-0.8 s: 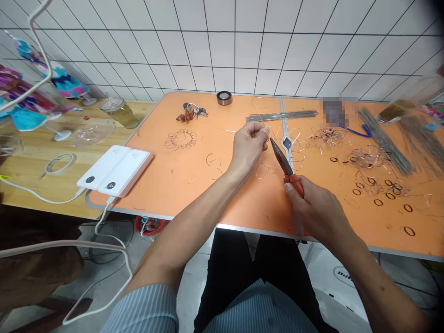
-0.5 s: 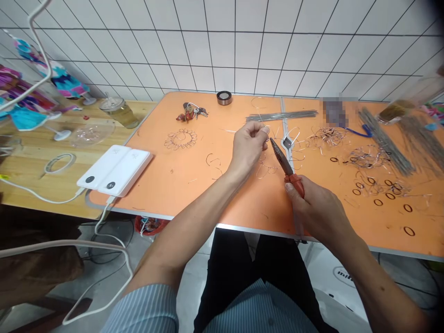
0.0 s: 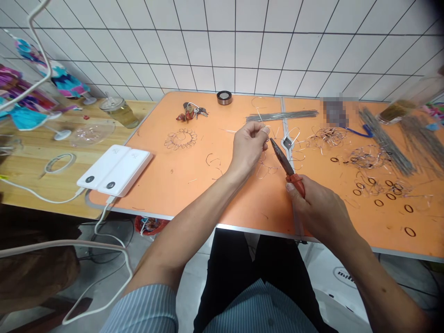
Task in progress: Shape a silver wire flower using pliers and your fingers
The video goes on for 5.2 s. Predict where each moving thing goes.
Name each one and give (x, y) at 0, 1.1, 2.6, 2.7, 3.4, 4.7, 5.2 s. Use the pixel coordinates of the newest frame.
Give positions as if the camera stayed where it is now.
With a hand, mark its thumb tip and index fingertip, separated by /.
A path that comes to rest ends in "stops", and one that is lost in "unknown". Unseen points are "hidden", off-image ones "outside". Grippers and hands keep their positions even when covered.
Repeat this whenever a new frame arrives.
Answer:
red-handled needle-nose pliers: (293, 179) (292, 179) (310, 205) (319, 205) (289, 186) (285, 175) (284, 175)
silver wire flower in progress: (268, 154) (271, 154) (278, 144) (279, 142) (269, 144) stops
left hand: (268, 127)/(265, 134) (272, 126)/(270, 133) (273, 112)/(267, 122) (277, 110)/(268, 120) (270, 115)/(260, 125) (262, 121)/(261, 130) (263, 121)/(261, 131)
right hand: (290, 184)/(289, 188) (289, 184)/(286, 189) (311, 210)/(313, 217) (317, 211)/(321, 219) (285, 188)/(276, 193) (284, 178)/(281, 171) (283, 178)/(280, 173)

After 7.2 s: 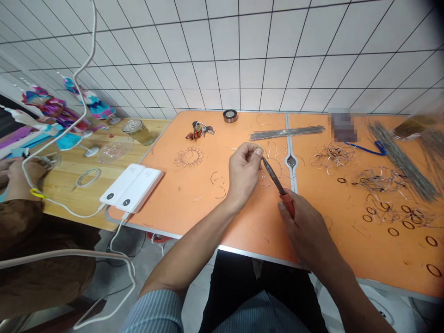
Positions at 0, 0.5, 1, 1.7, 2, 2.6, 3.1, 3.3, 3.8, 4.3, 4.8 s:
red-handled needle-nose pliers: (284, 196) (283, 197) (281, 199) (284, 201) (284, 201) (281, 201) (279, 203) (290, 223) (311, 224) stops
silver wire flower in progress: (267, 169) (268, 168) (268, 168) (269, 169) (268, 168) (267, 169) (267, 164) (266, 161) (270, 175) (285, 185) (288, 187)
left hand: (263, 146)/(261, 156) (263, 145)/(261, 154) (265, 142)/(261, 153) (266, 145)/(263, 153) (267, 143)/(263, 154) (263, 145)/(262, 154) (261, 142)/(258, 150) (256, 135)/(252, 145) (281, 148)/(269, 156) (302, 177)/(284, 170) (297, 182)/(286, 174)
right hand: (281, 200)/(276, 192) (278, 200)/(271, 197) (274, 202)/(270, 208) (275, 203)/(272, 210) (275, 204)/(271, 207) (275, 203)/(271, 211) (271, 205)/(270, 216) (284, 228)/(279, 218) (314, 204)/(313, 193) (286, 161)/(289, 164) (296, 154)/(304, 162)

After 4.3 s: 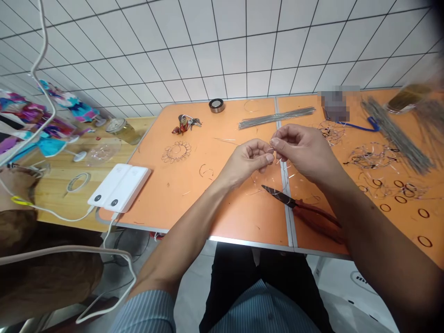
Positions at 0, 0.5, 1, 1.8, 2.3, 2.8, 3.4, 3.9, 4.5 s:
silver wire flower in progress: (271, 169) (272, 171) (272, 167) (273, 170) (272, 168) (270, 167) (274, 168) (274, 177) (273, 180)
left hand: (284, 158)/(270, 154) (282, 165)/(272, 158) (276, 159)/(273, 160) (277, 165)/(274, 158) (273, 159)/(272, 155) (272, 159)/(272, 157) (276, 159)/(276, 159) (273, 162)/(275, 161) (290, 158)/(275, 161)
right hand: (270, 144)/(273, 146) (277, 134)/(287, 143) (280, 137)/(285, 145) (284, 141)/(284, 146) (281, 138)/(285, 145) (279, 140)/(284, 147) (281, 138)/(286, 146) (279, 144)/(279, 148) (265, 146)/(275, 154)

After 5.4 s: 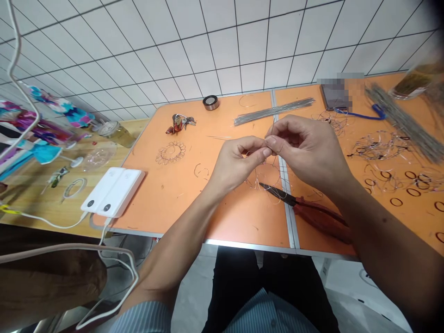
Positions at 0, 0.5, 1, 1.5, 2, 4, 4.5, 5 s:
red-handled needle-nose pliers: (300, 204) (300, 204) (300, 204) (310, 210) hidden (310, 178) (310, 180) (309, 182)
silver wire flower in progress: (266, 173) (266, 172) (253, 164) (254, 164) (253, 178) (252, 191) stops
left hand: (284, 150)/(272, 154) (281, 150)/(270, 154) (260, 132)/(252, 139) (263, 132)/(251, 138) (273, 146)/(261, 146) (266, 162)/(262, 161) stops
right hand: (265, 140)/(269, 145) (267, 140)/(270, 144) (310, 215)/(317, 201) (323, 218)/(334, 225) unknown

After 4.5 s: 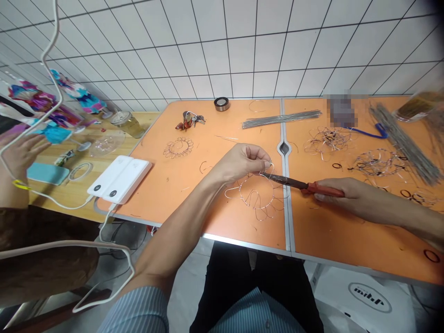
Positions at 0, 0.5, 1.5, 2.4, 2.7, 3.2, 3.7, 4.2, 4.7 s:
red-handled needle-nose pliers: (312, 188) (310, 190) (308, 195) stops
silver wire flower in progress: (256, 193) (256, 193) (262, 174) (261, 169) (262, 168) (261, 167) (265, 164) stops
left hand: (272, 168)/(269, 166) (270, 168)/(269, 167) (281, 149)/(268, 152) (265, 144)/(263, 146) (270, 143)/(264, 148) (275, 139)/(263, 149) (269, 138)/(261, 143) (272, 138)/(261, 146) (272, 144)/(264, 150)

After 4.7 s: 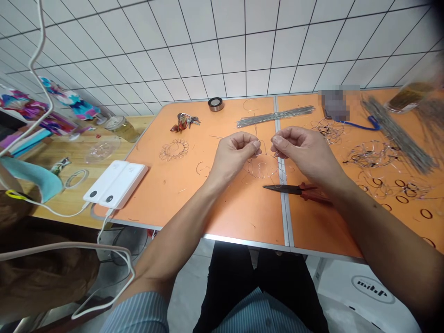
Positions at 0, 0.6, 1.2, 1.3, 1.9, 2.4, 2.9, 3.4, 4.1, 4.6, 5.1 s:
silver wire flower in progress: (262, 162) (262, 167) (262, 167) (262, 167) (260, 165) (256, 162) (255, 162) (255, 154) (254, 156) (253, 153) (256, 156)
left hand: (266, 140)/(258, 147) (270, 146)/(263, 152) (275, 147)/(263, 152) (274, 147)/(263, 152) (265, 143)/(261, 149) (255, 137)/(253, 144) (251, 137)/(252, 143) (246, 132)/(245, 139) (251, 130)/(248, 140) (248, 127)/(245, 137) (256, 135)/(255, 141)
right hand: (272, 138)/(274, 145) (277, 132)/(259, 126) (274, 134)/(272, 147) (274, 134)/(273, 148) (268, 135)/(277, 150) (269, 130)/(271, 143) (262, 136)/(260, 141) (270, 130)/(267, 133) (263, 143)/(262, 148) (264, 135)/(263, 140) (264, 138)/(262, 144)

